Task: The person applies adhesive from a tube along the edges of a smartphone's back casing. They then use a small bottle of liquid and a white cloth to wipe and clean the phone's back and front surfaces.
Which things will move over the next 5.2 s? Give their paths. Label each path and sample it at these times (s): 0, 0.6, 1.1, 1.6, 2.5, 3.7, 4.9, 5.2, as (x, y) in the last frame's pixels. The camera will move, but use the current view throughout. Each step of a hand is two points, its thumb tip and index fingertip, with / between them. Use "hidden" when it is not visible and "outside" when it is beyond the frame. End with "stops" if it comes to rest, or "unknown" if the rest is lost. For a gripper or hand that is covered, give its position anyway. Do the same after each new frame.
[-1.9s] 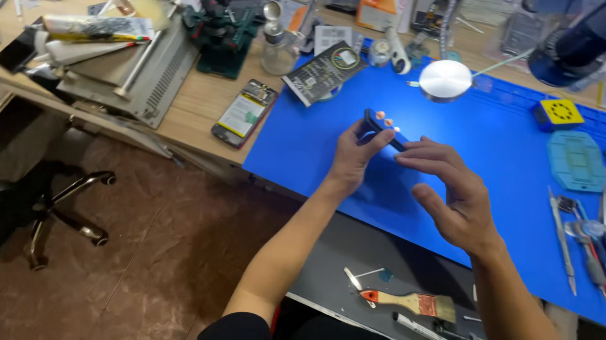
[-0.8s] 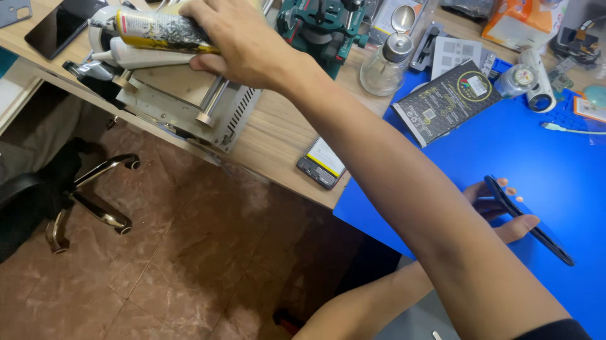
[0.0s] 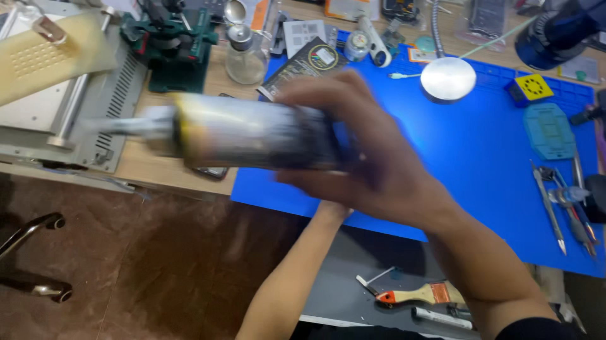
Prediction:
dark blue smartphone: (385, 156) (386, 154) (406, 177) (397, 162) (381, 150) (459, 222) (420, 174) (429, 170)
white B-7000 glue tube: (218, 122) (482, 146) (480, 139) (453, 143) (477, 166) (450, 166) (446, 196) (446, 196)
yellow and black glue tube: (251, 132) (525, 150) (530, 140) (535, 165) stops
small white glue cap: (265, 123) (473, 131) (483, 127) (458, 131) (442, 138) (471, 132) hidden hidden
left hand: (383, 154)/(367, 135) (380, 148)/(368, 130) (394, 169)/(399, 137) (387, 153)/(389, 131) (366, 142)/(370, 126) (464, 212)/(469, 184) (426, 160)/(407, 142) (424, 141)/(404, 142)
right hand: (278, 177)/(280, 103) (507, 164)/(534, 153) (527, 147)/(527, 146) (440, 147)/(456, 121) (432, 138)/(434, 139) (465, 127)/(437, 134) (446, 201)/(440, 162) (455, 187)/(444, 157)

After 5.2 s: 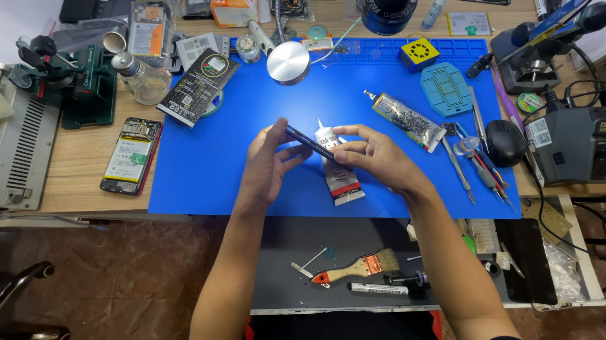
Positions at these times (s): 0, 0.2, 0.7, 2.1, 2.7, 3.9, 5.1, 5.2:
dark blue smartphone: (312, 145) (312, 145) (302, 142) (291, 133) (312, 123) (329, 127) stops
white B-7000 glue tube: (338, 167) (338, 167) (338, 167) (423, 132) (394, 143) (345, 146) (350, 145) (351, 145)
left hand: (284, 120)/(290, 125) (283, 118)/(291, 129) (260, 120)/(272, 125) (247, 129)/(257, 129) (272, 121)/(277, 131) (293, 123)/(289, 127) (290, 126)/(286, 130) (289, 126)/(286, 130)
right hand: (335, 156)/(333, 131) (335, 155)/(332, 130) (340, 130)/(339, 122) (480, 134)/(445, 117) (422, 147)/(403, 130) (352, 159)/(358, 136) (355, 156)/(361, 135) (356, 157)/(362, 136)

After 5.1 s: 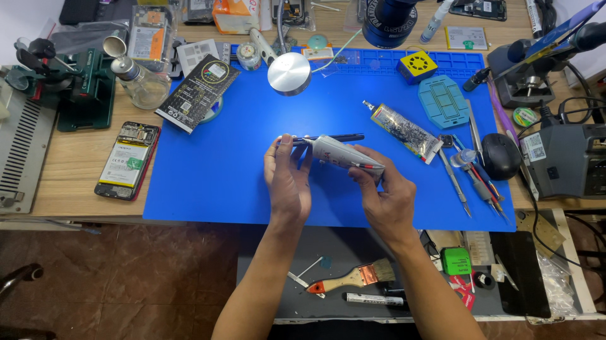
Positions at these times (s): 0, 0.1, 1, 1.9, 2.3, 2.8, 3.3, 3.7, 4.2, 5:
dark blue smartphone: (324, 138) (324, 138) (322, 139) (317, 140) (315, 140) (313, 140) stops
white B-7000 glue tube: (347, 157) (348, 157) (349, 157) (356, 156) (359, 156) (363, 155) (368, 154) (373, 154) (378, 153) (383, 153)
left hand: (287, 136)/(284, 139) (287, 136)/(283, 138) (285, 137)/(281, 139) (281, 137)/(278, 140) (278, 138)/(276, 139) (277, 138)/(273, 139) (275, 138)/(271, 138) stops
right hand: (352, 168)/(358, 147) (353, 169)/(359, 148) (356, 168)/(360, 147) (362, 168)/(367, 148) (365, 168)/(370, 148) (368, 167)/(375, 148) (374, 167)/(379, 148) (379, 165)/(385, 148) (383, 164)/(388, 146) (388, 163)/(394, 146)

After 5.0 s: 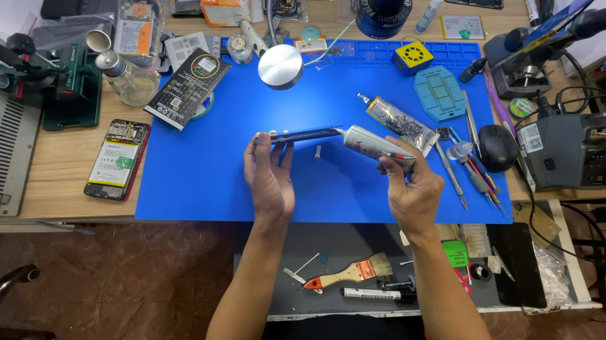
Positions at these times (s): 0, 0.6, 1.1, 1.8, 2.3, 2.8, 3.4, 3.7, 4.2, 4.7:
dark blue smartphone: (303, 135) (302, 136) (302, 136) (283, 156) (303, 163) stops
white B-7000 glue tube: (378, 147) (381, 146) (385, 145) (421, 142) (397, 135) (354, 137) (348, 141) (347, 141) (345, 139) (344, 134)
left hand: (263, 134)/(261, 134) (262, 135)/(260, 136) (260, 134)/(259, 137) (307, 188)/(279, 161) (319, 208)/(332, 194) (317, 206)/(331, 201) stops
right hand: (383, 158)/(389, 140) (387, 157)/(393, 139) (391, 156)/(397, 139) (439, 150)/(434, 141) (427, 128)/(413, 124) (363, 119)/(357, 126) (354, 123)/(350, 126) (354, 125)/(350, 126) (351, 121)/(348, 124) (350, 115)/(347, 120)

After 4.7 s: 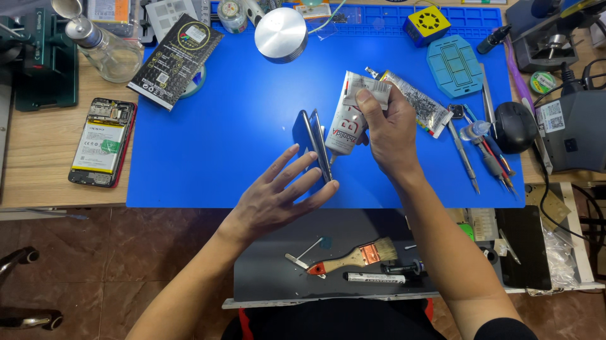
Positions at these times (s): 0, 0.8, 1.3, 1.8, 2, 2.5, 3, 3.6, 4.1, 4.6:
dark blue smartphone: (312, 145) (312, 145) (313, 146) (313, 147) (312, 147) (312, 147) (312, 147) (311, 147) (310, 144) (296, 136)
white B-7000 glue tube: (353, 112) (353, 104) (353, 97) (352, 91) (353, 89) (351, 82) (351, 75) (349, 66) (363, 57) (417, 101)
left hand: (324, 192)/(340, 187) (321, 189)/(340, 188) (323, 194)/(341, 189) (322, 195)/(341, 190) (323, 194)/(340, 191) (321, 193)/(341, 190) (322, 187)/(336, 188) (323, 188)/(335, 189) (318, 186)/(333, 183) (311, 159)/(290, 108)
right hand: (361, 91)/(356, 97) (362, 83)/(357, 91) (362, 80)/(357, 85) (364, 74)/(358, 79) (364, 71)/(358, 75) (364, 65)/(358, 68) (360, 56)/(359, 65) (358, 47)/(357, 54) (378, 43)/(374, 51) (442, 95)/(424, 94)

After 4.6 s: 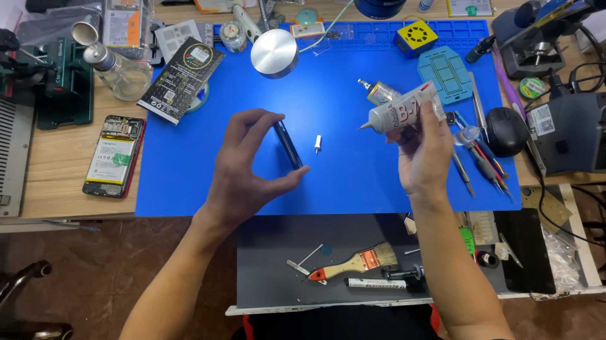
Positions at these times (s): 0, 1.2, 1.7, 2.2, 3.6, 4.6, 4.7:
dark blue smartphone: (289, 144) (259, 127) (267, 127) (267, 125) (263, 125) stops
white B-7000 glue tube: (405, 110) (368, 127) (354, 126) stops
left hand: (304, 166)/(282, 119) (206, 121)/(233, 130) (212, 119)/(240, 132) (213, 118)/(240, 131) (209, 120)/(238, 131) stops
right hand: (427, 103)/(412, 103) (387, 131)/(380, 121) (360, 127)/(358, 118) (365, 125)/(359, 116) (361, 123)/(357, 120) stops

